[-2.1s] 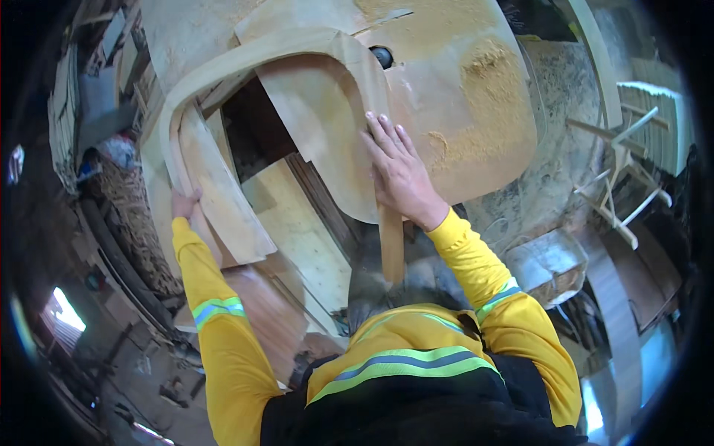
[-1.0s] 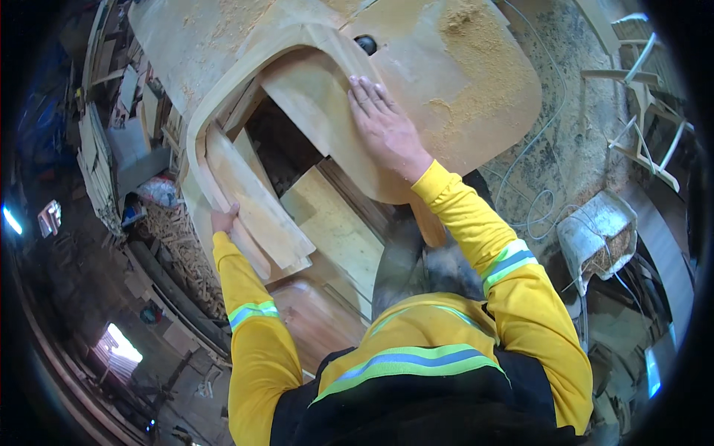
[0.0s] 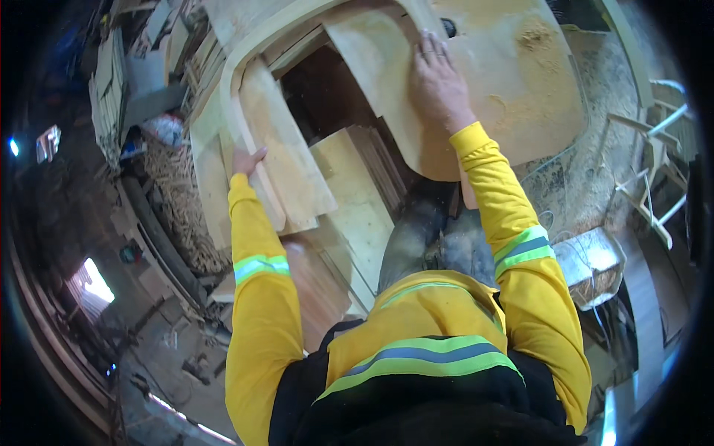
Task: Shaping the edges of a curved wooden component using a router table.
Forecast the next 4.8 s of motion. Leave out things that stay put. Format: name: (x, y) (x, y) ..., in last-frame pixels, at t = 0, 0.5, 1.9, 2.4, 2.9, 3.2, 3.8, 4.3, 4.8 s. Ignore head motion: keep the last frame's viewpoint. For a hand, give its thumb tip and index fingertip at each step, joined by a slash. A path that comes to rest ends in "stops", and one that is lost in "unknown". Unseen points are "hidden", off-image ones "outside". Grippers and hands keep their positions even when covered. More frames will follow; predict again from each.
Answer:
U-shaped curved wooden frame: (299, 11) (285, 11) outside outside outside outside outside outside (255, 22)
left hand: (262, 150)/(236, 145) (402, 5)/(368, 3) outside unknown
right hand: (419, 68)/(417, 42) (407, 72)/(405, 50) (429, 128)/(427, 119) (438, 136)/(433, 129) (435, 128)/(436, 125) (438, 125)/(434, 116) (437, 115)/(433, 106) (436, 108)/(433, 101) (441, 99)/(436, 96)

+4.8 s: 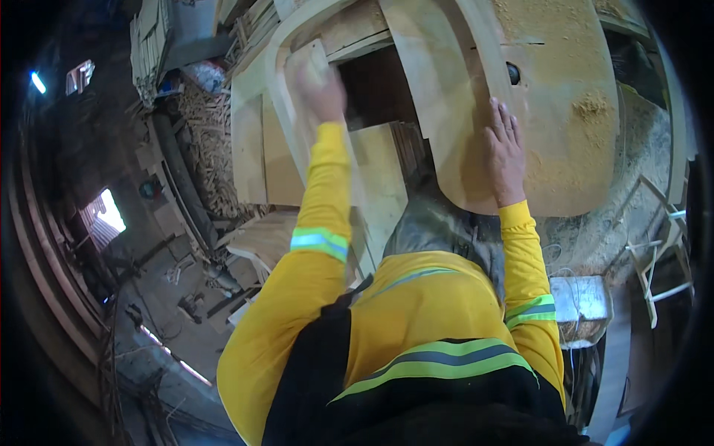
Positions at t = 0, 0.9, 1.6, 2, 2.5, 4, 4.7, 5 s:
U-shaped curved wooden frame: (312, 13) outside outside outside outside outside stops
left hand: (327, 72)/(294, 66) (306, 155)/(286, 151) (302, 155)/(281, 153) (302, 153)/(282, 154) (301, 150)/(280, 153) (289, 133)/(282, 135) (287, 132)/(276, 137) (286, 130)/(266, 140)
right hand: (483, 134)/(480, 129) (475, 132)/(474, 119) (471, 118)/(469, 106) (470, 112)/(469, 99) (467, 106)/(464, 85) (460, 90)/(457, 70) (458, 82)/(453, 59) (455, 79)/(451, 57)

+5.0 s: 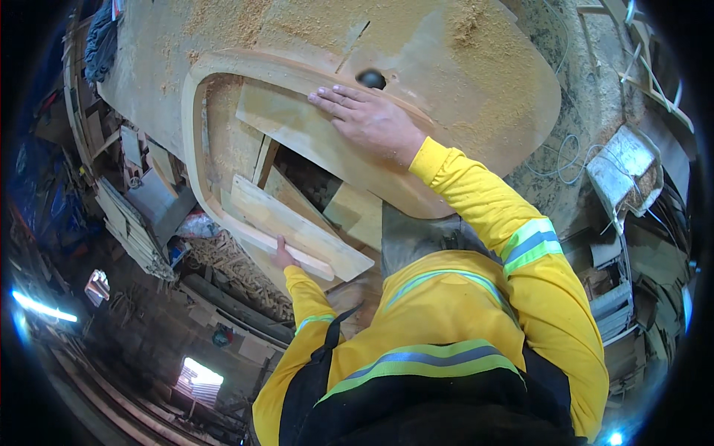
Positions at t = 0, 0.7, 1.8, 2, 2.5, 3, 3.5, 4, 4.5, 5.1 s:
U-shaped curved wooden frame: (190, 134) (187, 134) (180, 134) (181, 129) (178, 130) (178, 129) (177, 130) (175, 129) (170, 128) (169, 167)
left hand: (280, 235)/(273, 249) (277, 234)/(273, 246) (272, 233)/(274, 238) (271, 232)/(271, 237) (268, 231)/(268, 240) (267, 229)/(266, 238) (265, 228)/(264, 241) (263, 228)/(264, 238) (257, 225)/(257, 237) (249, 250)/(242, 257)
right hand: (346, 122)/(328, 106) (336, 121)/(324, 106) (318, 117)/(314, 106) (319, 115)/(315, 105) (314, 114)/(309, 103) (313, 114)/(309, 105) (310, 113)/(310, 104) (307, 110)/(304, 100) (295, 105)/(290, 95) (304, 134)/(277, 118)

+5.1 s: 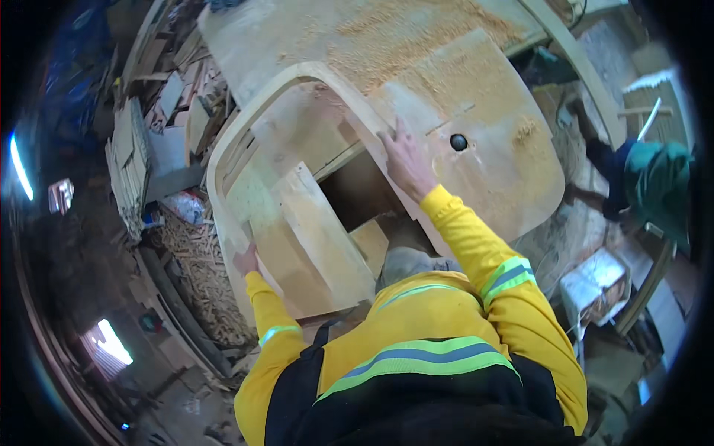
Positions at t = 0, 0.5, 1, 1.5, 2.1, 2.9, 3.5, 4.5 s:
U-shaped curved wooden frame: (245, 117) (132, 133) hidden hidden hidden (594, 361) (547, 274) (568, 253)
left hand: (252, 242)/(239, 246) (255, 301)/(244, 299) (197, 248)/(176, 239) (375, 265)/(303, 245) unknown
right hand: (394, 154)/(384, 132) (472, 248)/(472, 220) (569, 260)/(582, 246) (664, 312)/(664, 284) (668, 316)/(669, 289) (643, 361)/(653, 357) (590, 262)/(590, 250) (597, 231)/(597, 215)

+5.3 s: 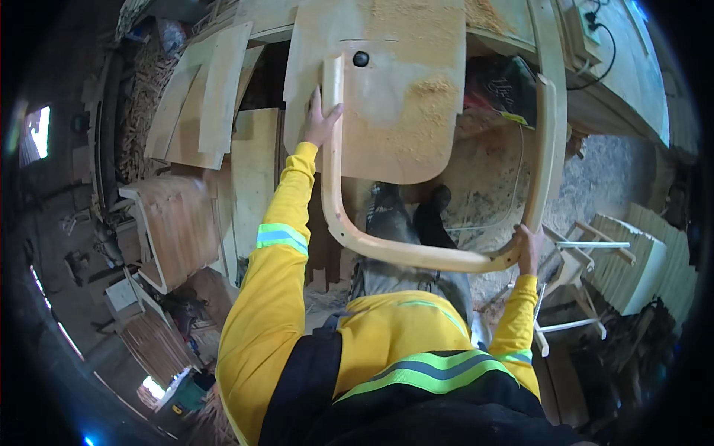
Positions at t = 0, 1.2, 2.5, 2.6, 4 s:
U-shaped curved wooden frame: (430, 258) (406, 264) (403, 267) stops
left hand: (341, 109)/(317, 88) (354, 98)/(339, 77) (357, 100)/(345, 78) stops
right hand: (518, 227)/(523, 223) (536, 240)/(523, 247) (529, 244)/(517, 250) stops

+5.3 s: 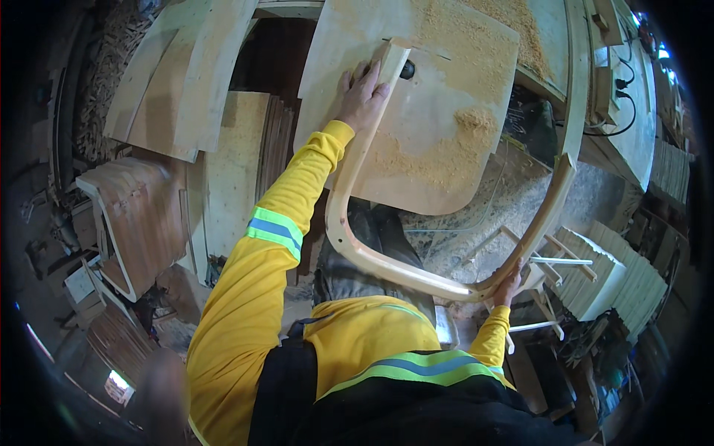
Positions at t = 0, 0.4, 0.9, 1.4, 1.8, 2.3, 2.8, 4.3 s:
U-shaped curved wooden frame: (411, 277) (416, 267) (425, 253) (432, 241) (430, 240) (429, 239) (440, 238) (441, 227)
left hand: (387, 87)/(375, 61) (394, 74)/(382, 48) (398, 58)/(387, 34) (402, 46)/(391, 20) (403, 45)/(393, 22) (389, 36)/(377, 17) (397, 40)/(384, 19) (410, 27)/(397, 7)
right hand: (523, 260)/(506, 263) (528, 251)/(513, 254) (537, 239)/(520, 243) (543, 228)/(526, 234) (544, 231)/(536, 239) (578, 386)/(621, 334) (524, 251)/(547, 246) (525, 234)/(542, 231)

